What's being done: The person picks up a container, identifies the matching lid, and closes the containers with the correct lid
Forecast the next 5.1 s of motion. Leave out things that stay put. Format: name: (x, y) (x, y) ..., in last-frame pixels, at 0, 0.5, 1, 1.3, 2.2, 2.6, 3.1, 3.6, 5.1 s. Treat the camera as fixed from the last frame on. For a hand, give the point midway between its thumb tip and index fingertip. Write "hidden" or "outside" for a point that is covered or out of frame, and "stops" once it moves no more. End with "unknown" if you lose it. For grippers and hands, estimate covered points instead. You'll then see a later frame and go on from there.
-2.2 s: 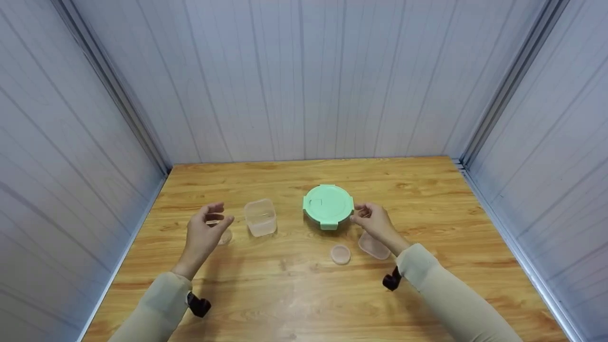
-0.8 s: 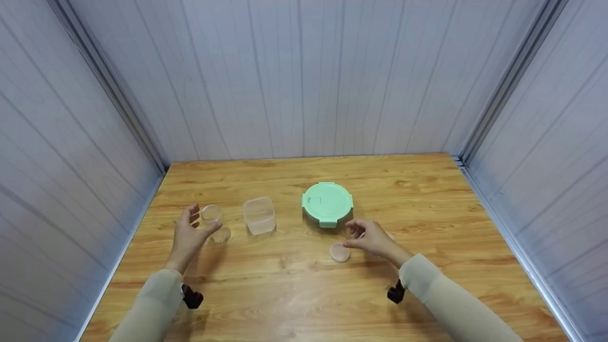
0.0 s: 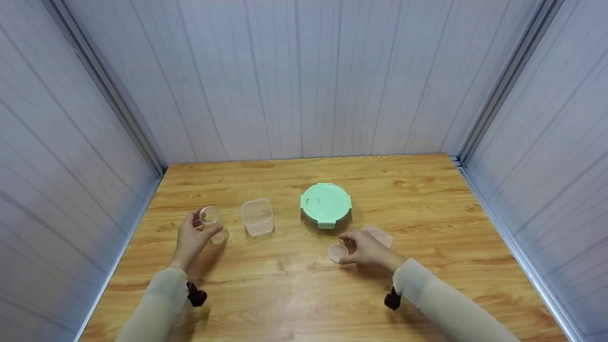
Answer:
clear cylindrical plastic jar: (215, 225) (215, 225) (213, 224) (210, 221) (218, 212) (230, 212) (244, 216) (262, 222) (300, 250)
left hand: (209, 215) (213, 216) (210, 215) (209, 211) (216, 203) (229, 203) (244, 206) (262, 214) (301, 242)

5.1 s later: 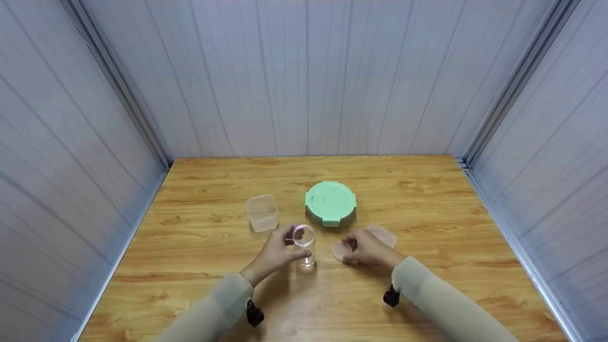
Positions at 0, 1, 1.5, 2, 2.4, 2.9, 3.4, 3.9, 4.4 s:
clear cylindrical plastic jar: (305, 247) (314, 254) stops
small round translucent lid: (342, 251) (342, 250) (342, 250) (342, 250) (343, 249) (345, 244) (345, 240) (341, 235) (337, 233)
left hand: (305, 239) (315, 247) (317, 250) stops
right hand: (338, 249) (338, 248) (338, 249) (338, 250) (340, 248) (342, 244) (342, 239) (338, 235) (333, 234)

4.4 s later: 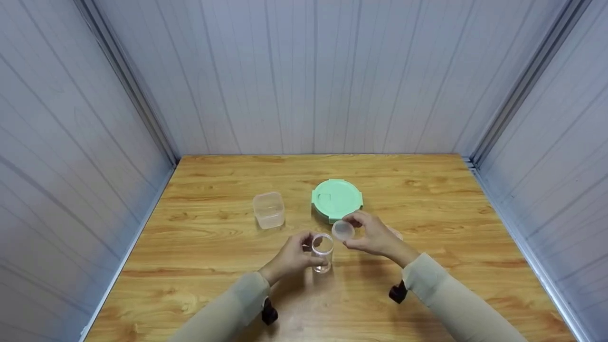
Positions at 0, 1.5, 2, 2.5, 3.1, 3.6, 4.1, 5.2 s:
small round translucent lid: (343, 231) (325, 239) stops
right hand: (339, 231) (321, 239) (320, 241) stops

